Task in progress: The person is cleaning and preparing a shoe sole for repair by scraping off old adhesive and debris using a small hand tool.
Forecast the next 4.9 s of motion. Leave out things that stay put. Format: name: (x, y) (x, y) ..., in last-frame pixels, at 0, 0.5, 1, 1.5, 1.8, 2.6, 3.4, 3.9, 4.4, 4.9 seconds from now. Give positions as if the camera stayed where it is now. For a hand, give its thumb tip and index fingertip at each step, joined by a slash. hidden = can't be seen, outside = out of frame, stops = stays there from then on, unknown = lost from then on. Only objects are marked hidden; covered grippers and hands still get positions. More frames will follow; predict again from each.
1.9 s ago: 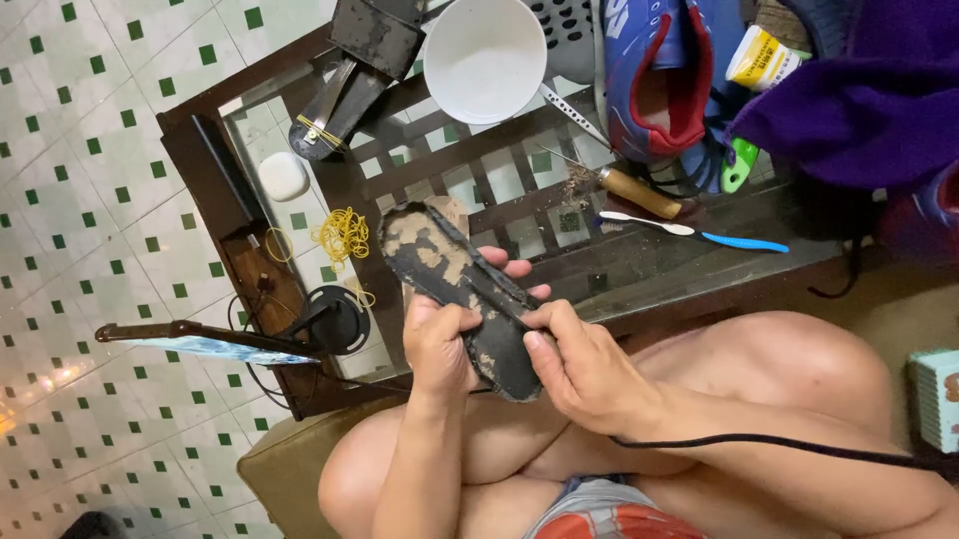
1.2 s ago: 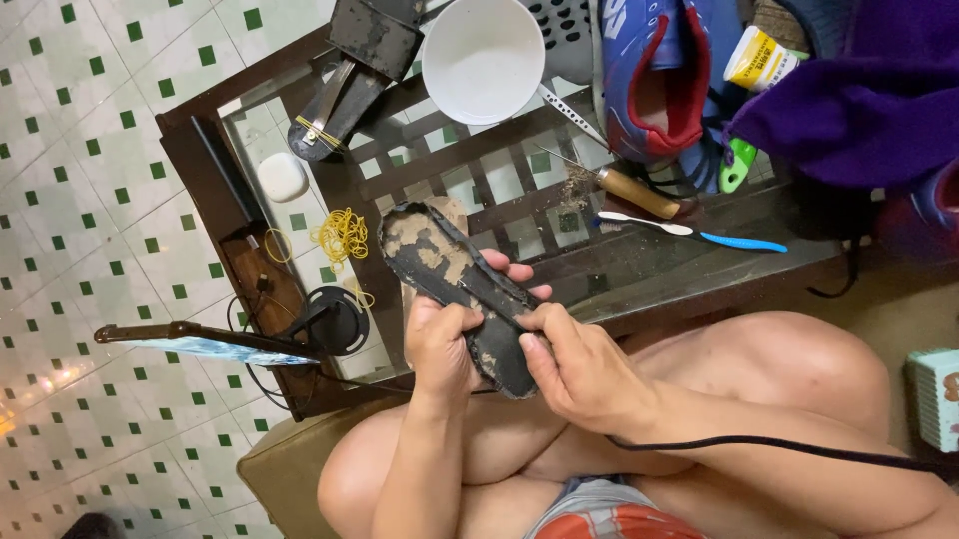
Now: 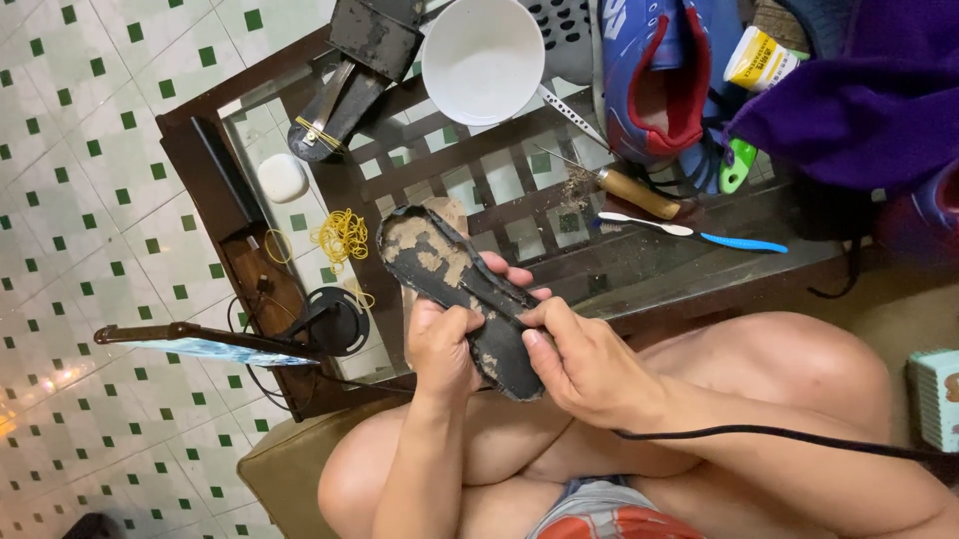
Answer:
worn black shoe sole with tan patches: (460, 299) (464, 299) (466, 300) (465, 299) (468, 299) (470, 304) (476, 304) (479, 296) (489, 299) (493, 301)
left hand: (480, 321)/(495, 263) (482, 319)/(465, 234) (482, 321)/(465, 234) (480, 322)/(464, 237) (484, 317)/(467, 237) (483, 317)/(475, 239) (454, 271)/(496, 283) (474, 280)/(481, 331) (472, 302)/(474, 360) (483, 302)/(483, 369)
right hand: (535, 341)/(529, 325) (536, 345)/(527, 326) (536, 341)/(533, 326) (535, 340)/(534, 328) (531, 337)/(528, 323) (538, 341)/(528, 330) (539, 317)/(521, 295) (537, 321)/(536, 321) (527, 329)/(548, 338) (527, 327)/(542, 333)

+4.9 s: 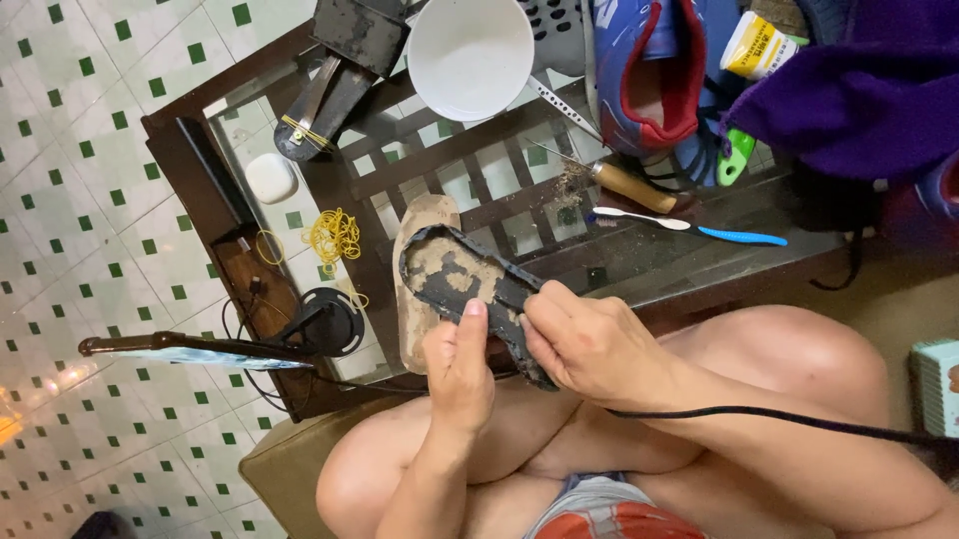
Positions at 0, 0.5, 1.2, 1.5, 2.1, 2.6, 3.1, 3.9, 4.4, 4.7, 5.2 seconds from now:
worn black shoe sole with tan patches: (487, 299) (486, 305) (490, 302) (493, 302) (494, 302) (497, 302) (497, 301) (500, 301) stops
left hand: (477, 300)/(479, 368) (473, 295)/(482, 359) (471, 296)/(477, 355) (472, 298)/(492, 340) (472, 300)/(485, 349) (477, 292)/(501, 337) (477, 295)/(507, 332) (482, 295)/(510, 333) (486, 297)/(515, 344) stops
right hand: (522, 325)/(538, 330) (524, 322)/(542, 338) (528, 318)/(545, 341) (526, 310)/(546, 334) (524, 315)/(541, 335) (525, 310)/(548, 334) (528, 301)/(548, 323) (530, 311)/(543, 329) (538, 295)/(553, 318) (536, 297)/(555, 320) (539, 289)/(554, 314)

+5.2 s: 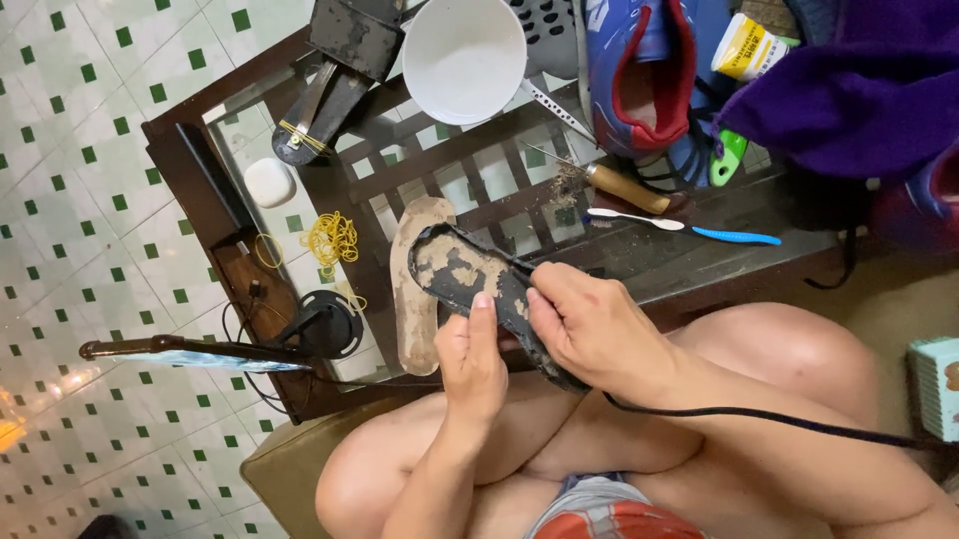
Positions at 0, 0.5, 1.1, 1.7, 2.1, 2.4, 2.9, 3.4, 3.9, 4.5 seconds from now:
worn black shoe sole with tan patches: (501, 301) (504, 304) (512, 307) (528, 376) (525, 393) (522, 391) (519, 397) (516, 383) (496, 290) (494, 286)
left hand: (484, 296)/(516, 343) (487, 293)/(511, 352) (490, 292)/(503, 346) (507, 366)/(518, 396) (503, 385)/(514, 414) (502, 382)/(510, 415) (499, 386)/(508, 421) (498, 373)/(504, 406) (471, 276)/(489, 321) (472, 277)/(492, 327)
right hand: (531, 287)/(546, 311) (532, 300)/(548, 319) (533, 291)/(549, 318) (541, 362)/(545, 364) (538, 388)/(543, 390) (536, 386)/(543, 387) (532, 393)/(540, 394) (532, 373)/(537, 375) (517, 282)/(531, 298) (523, 293)/(533, 303)

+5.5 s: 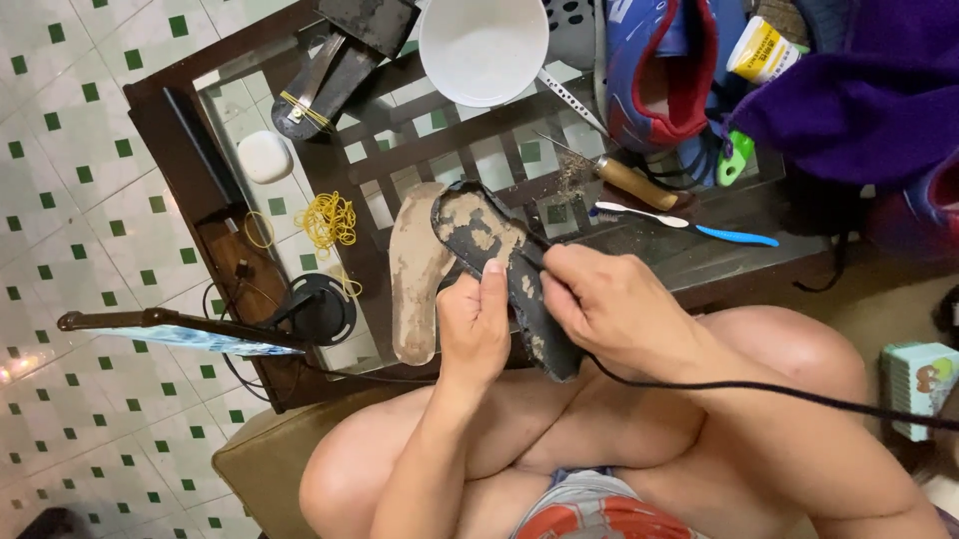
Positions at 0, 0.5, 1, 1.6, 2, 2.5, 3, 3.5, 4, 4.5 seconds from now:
worn black shoe sole with tan patches: (514, 275) (515, 278) (516, 277) (515, 276) (515, 278) (515, 275) (516, 277) (520, 278) (531, 263) (531, 294)
wooden-handled scraper with dark flat blade: hidden hidden hidden hidden hidden hidden hidden (570, 252) (598, 269) (601, 241)
left hand: (490, 266)/(501, 317) (491, 269)/(504, 319) (492, 268)/(504, 321) (491, 269)/(506, 314) (493, 269)/(505, 321) (494, 269)/(505, 319) (495, 270)/(506, 320) (495, 265)/(501, 322) (503, 257)/(517, 276) (539, 300)/(539, 297)
right hand: (548, 270)/(562, 289) (550, 275)/(567, 297) (548, 269)/(567, 284) (540, 297)/(554, 302) (540, 286)/(560, 295) (539, 291)/(559, 298) (542, 285)/(560, 299) (563, 254)/(571, 266) (550, 218)/(556, 260) (553, 205)/(557, 171)

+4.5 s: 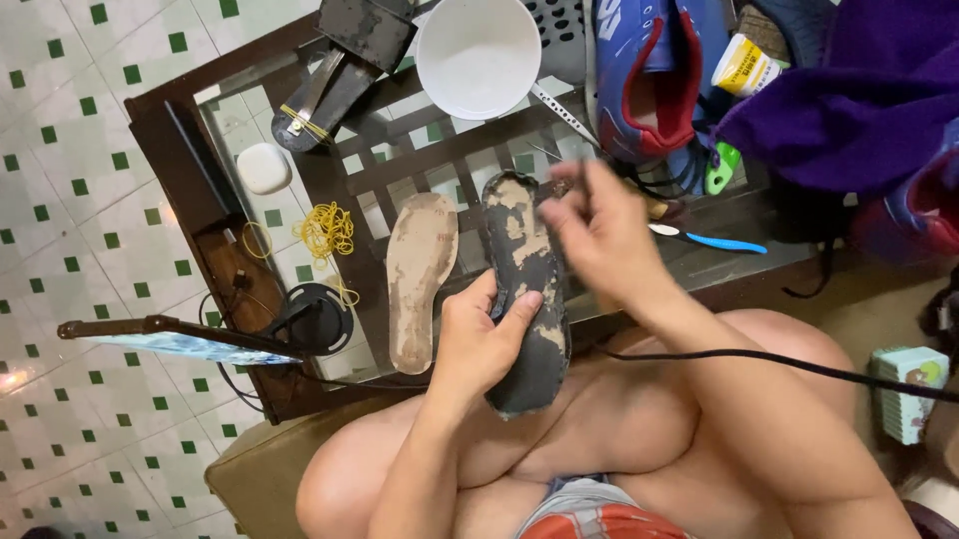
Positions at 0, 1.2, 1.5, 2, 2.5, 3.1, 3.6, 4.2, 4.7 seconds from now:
worn black shoe sole with tan patches: (526, 290) (523, 300) (503, 292) (499, 286) (499, 287) (497, 286) (493, 281) (491, 279) (514, 258)
wooden-handled scraper with dark flat blade: (592, 240) (587, 253) (554, 257) (521, 271) (518, 271) (516, 269) (518, 260) (546, 255) (568, 250)
left hand: (534, 296)/(534, 294) (529, 288)/(532, 283) (500, 286)/(510, 277) (494, 286)/(509, 278) (489, 286)/(503, 284) (486, 281)/(498, 274) (483, 278)/(493, 267) (484, 277)/(491, 272) (239, 378)/(168, 386)
right hand: (545, 205)/(549, 173) (542, 227)/(533, 201) (561, 262)/(557, 249) (535, 286)/(534, 287) (528, 279)/(529, 287) (528, 279)/(527, 284) (531, 271)/(525, 271) (532, 261)/(529, 259) (529, 259)/(534, 266)

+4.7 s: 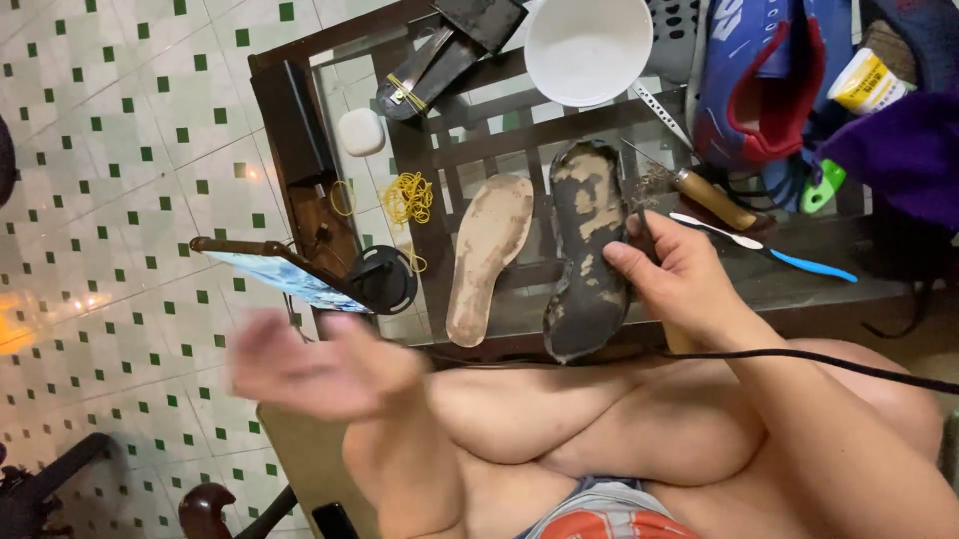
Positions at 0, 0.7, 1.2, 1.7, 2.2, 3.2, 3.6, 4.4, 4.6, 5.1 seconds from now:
worn black shoe sole with tan patches: (589, 249) (601, 232) (601, 232) (600, 232) (599, 233) (603, 235) (601, 232) (599, 230) (602, 230) (584, 249)
wooden-handled scraper with dark flat blade: (647, 247) (669, 264) (670, 262) (670, 262) (667, 263) (666, 266) (668, 262) (663, 261) (666, 260) (653, 277)
left hand: (331, 320)/(274, 316) (227, 280)/(242, 244) (254, 284)/(253, 257) (255, 285)/(250, 259) (227, 289)/(239, 248) (551, 291)/(535, 250) (368, 285)/(260, 306) (529, 306)/(484, 266) (591, 315)/(588, 267) (596, 274)/(556, 231)
right hand: (605, 251)/(608, 258) (626, 223)/(627, 235) (625, 223)/(629, 233) (623, 225)/(629, 235) (622, 225)/(628, 235) (631, 219)/(630, 251) (633, 216)/(629, 242) (637, 219)/(628, 233) (638, 220)/(630, 231) (615, 234)/(614, 260)

